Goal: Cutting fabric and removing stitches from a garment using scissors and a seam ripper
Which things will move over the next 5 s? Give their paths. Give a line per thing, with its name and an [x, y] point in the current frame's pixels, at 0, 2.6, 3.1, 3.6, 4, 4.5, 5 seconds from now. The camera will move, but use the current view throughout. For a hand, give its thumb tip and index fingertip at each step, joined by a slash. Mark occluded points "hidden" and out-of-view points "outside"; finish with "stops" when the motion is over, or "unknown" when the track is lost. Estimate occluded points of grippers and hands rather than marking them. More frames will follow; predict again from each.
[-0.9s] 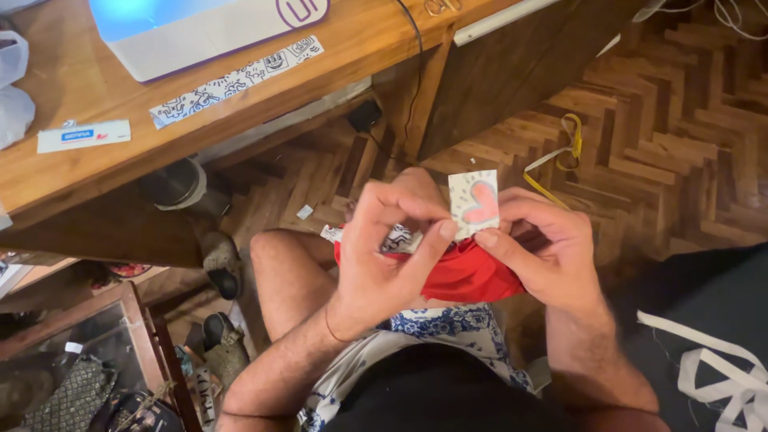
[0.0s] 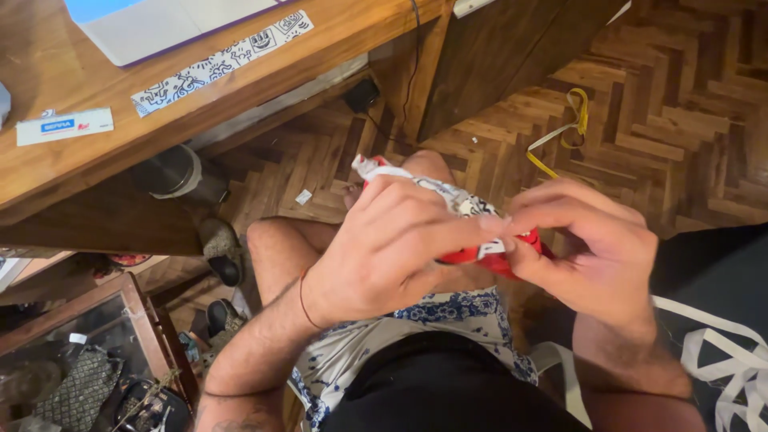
red and white patterned garment: [462, 222] hidden [479, 349] outside outside outside outside
right hand: [497, 234]/[501, 227] [610, 283]/[607, 287] [703, 325]/[705, 326] [756, 304]/[736, 292] outside outside outside

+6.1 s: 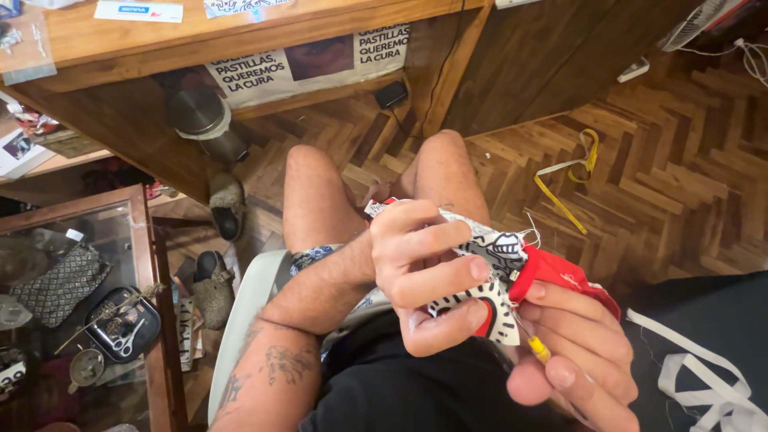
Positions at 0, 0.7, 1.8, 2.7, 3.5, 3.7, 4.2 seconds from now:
red and white patterned garment: [516, 274] [513, 270] [481, 255] [466, 241] [461, 241] [459, 241] [450, 241]
yellow seam ripper: [540, 349] [533, 342] [514, 318] [497, 295] [495, 300] [491, 297] [489, 261]
left hand: [474, 297]/[473, 315] [473, 295]/[475, 311] [447, 281]/[448, 299] [451, 264]/[455, 273] [441, 268]/[447, 277] [439, 268]/[447, 276] [444, 263]/[446, 275]
right hand: [525, 386]/[569, 365] [514, 374]/[560, 364] [510, 362]/[539, 333] [483, 321]/[522, 314] [491, 335]/[518, 314] [490, 331]/[514, 313] [472, 292]/[508, 278]

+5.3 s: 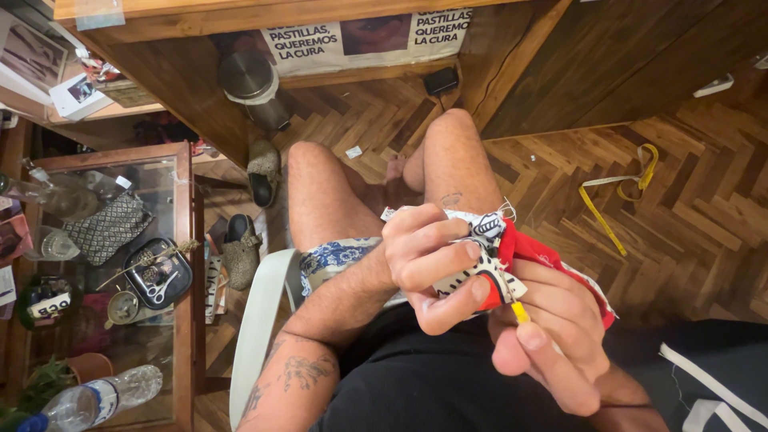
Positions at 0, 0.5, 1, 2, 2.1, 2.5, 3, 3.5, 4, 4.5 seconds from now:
red and white patterned garment: [502, 253] [493, 250] [489, 246] [485, 233] [486, 227] [475, 259] [476, 272] [473, 277] stops
yellow seam ripper: [521, 314] [526, 291] [515, 279] [546, 180] [554, 183] [526, 203] [526, 212] [511, 207] [496, 193] [492, 211]
left hand: [478, 273]/[483, 283] [486, 274]/[485, 285] [470, 265]/[467, 278] [459, 174]/[479, 173] [450, 179]/[466, 184] [449, 186]/[465, 200] [452, 200]/[471, 218] [475, 209]/[497, 216] [463, 220]/[496, 206] [465, 223]/[481, 228]
right hand: [508, 359]/[540, 340] [529, 338]/[545, 305] [521, 315]/[538, 285] [578, 204]/[560, 175] [605, 200]/[563, 175] [591, 176]/[528, 192] [582, 185]/[524, 199] [531, 185]/[493, 205] [505, 170]/[474, 194] [503, 173]/[483, 203]

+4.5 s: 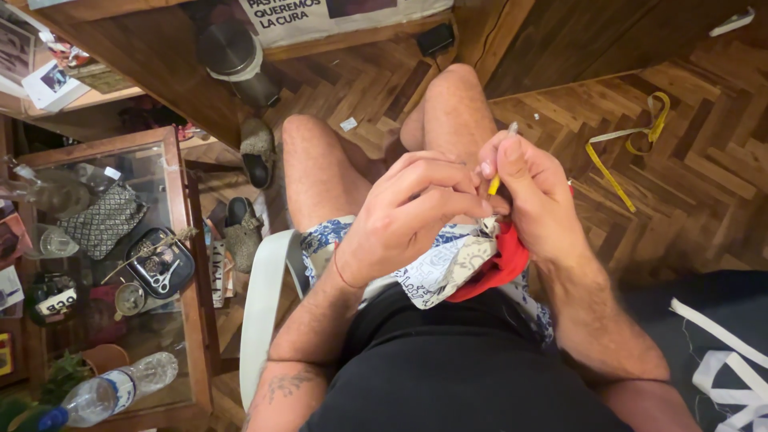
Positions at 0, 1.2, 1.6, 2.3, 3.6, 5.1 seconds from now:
red and white patterned garment: [476, 260] [485, 257] [479, 260] [486, 260] [527, 240] [524, 238]
yellow seam ripper: [496, 184] [510, 195] [494, 193] [511, 187] [539, 299] [516, 297]
left hand: [467, 200]/[485, 205] [472, 209]/[480, 211] [466, 207]/[478, 206] [457, 209]/[460, 193] [457, 241]/[466, 258] [458, 254]/[467, 261]
right hand: [507, 141]/[486, 175] [527, 161]/[496, 186] [502, 162]/[487, 180] [542, 143]/[502, 170] [550, 357]/[548, 310] [509, 362]/[523, 305]

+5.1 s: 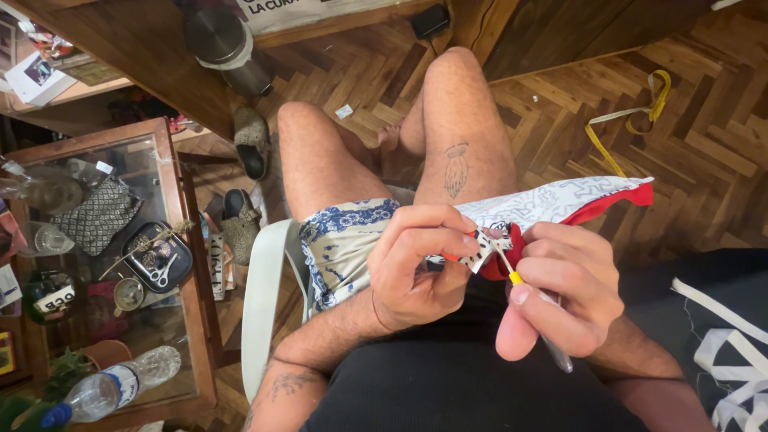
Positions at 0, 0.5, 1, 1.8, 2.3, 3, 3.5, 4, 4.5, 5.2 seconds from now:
red and white patterned garment: [526, 220] [525, 220] [526, 220] [513, 226] [512, 227] [509, 227] [511, 225] [517, 224] [491, 239] [472, 164]
yellow seam ripper: [517, 281] [516, 281] [498, 279] [517, 280] [514, 278] [523, 273] [523, 271] [490, 264] [547, 211] outside
left hand: [458, 238]/[467, 245] [461, 247]/[467, 247] [464, 251]/[467, 256] [450, 240]/[454, 264] [453, 247]/[456, 267] [451, 243]/[453, 262] [453, 242]/[455, 264] [455, 236]/[459, 260] [461, 210]/[465, 196] [457, 75]/[467, 80]
right hand: [511, 347]/[524, 288] [506, 343]/[523, 290] [468, 319]/[491, 290] [512, 340]/[509, 292] [512, 338]/[505, 289] [530, 332]/[518, 288] [532, 327]/[519, 284] [471, 304]/[479, 271] [593, 217]/[563, 215] outside

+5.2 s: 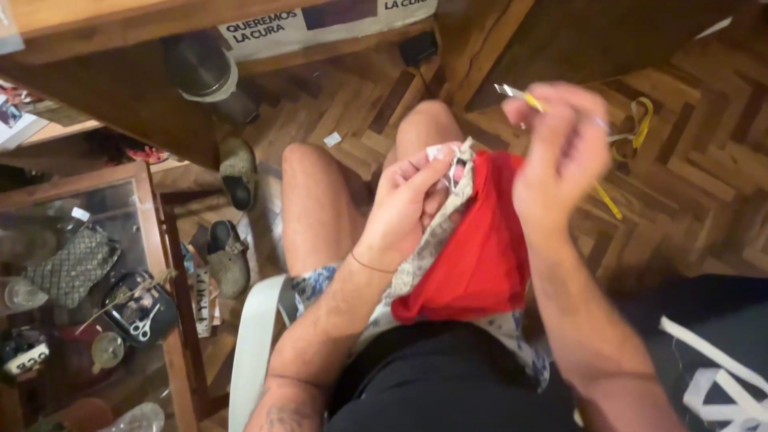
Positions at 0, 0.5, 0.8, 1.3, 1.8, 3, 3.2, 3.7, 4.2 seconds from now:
red and white patterned garment: [468, 246] [431, 169] [438, 157] [446, 153] [446, 151] [419, 151] [421, 155] [419, 154] [414, 151]
yellow seam ripper: [534, 103] [480, 98] [489, 91] [482, 90] [470, 96] [450, 115] [450, 122] [450, 121] [436, 123]
left hand: [451, 156]/[461, 160] [416, 98]/[408, 78] [426, 116]/[431, 97] [427, 102]/[434, 98] [422, 110]/[426, 102] [404, 122]/[412, 119] [404, 123]/[415, 121] [403, 121]/[414, 121] [394, 120]/[397, 133]
right hand: [555, 106]/[535, 103] [501, 96]/[477, 96] [515, 84]/[487, 85] [503, 75]/[483, 89] [482, 88]/[481, 95] [448, 114]/[461, 114] [451, 117]/[461, 121] [451, 116]/[462, 121] [434, 125]/[447, 124]

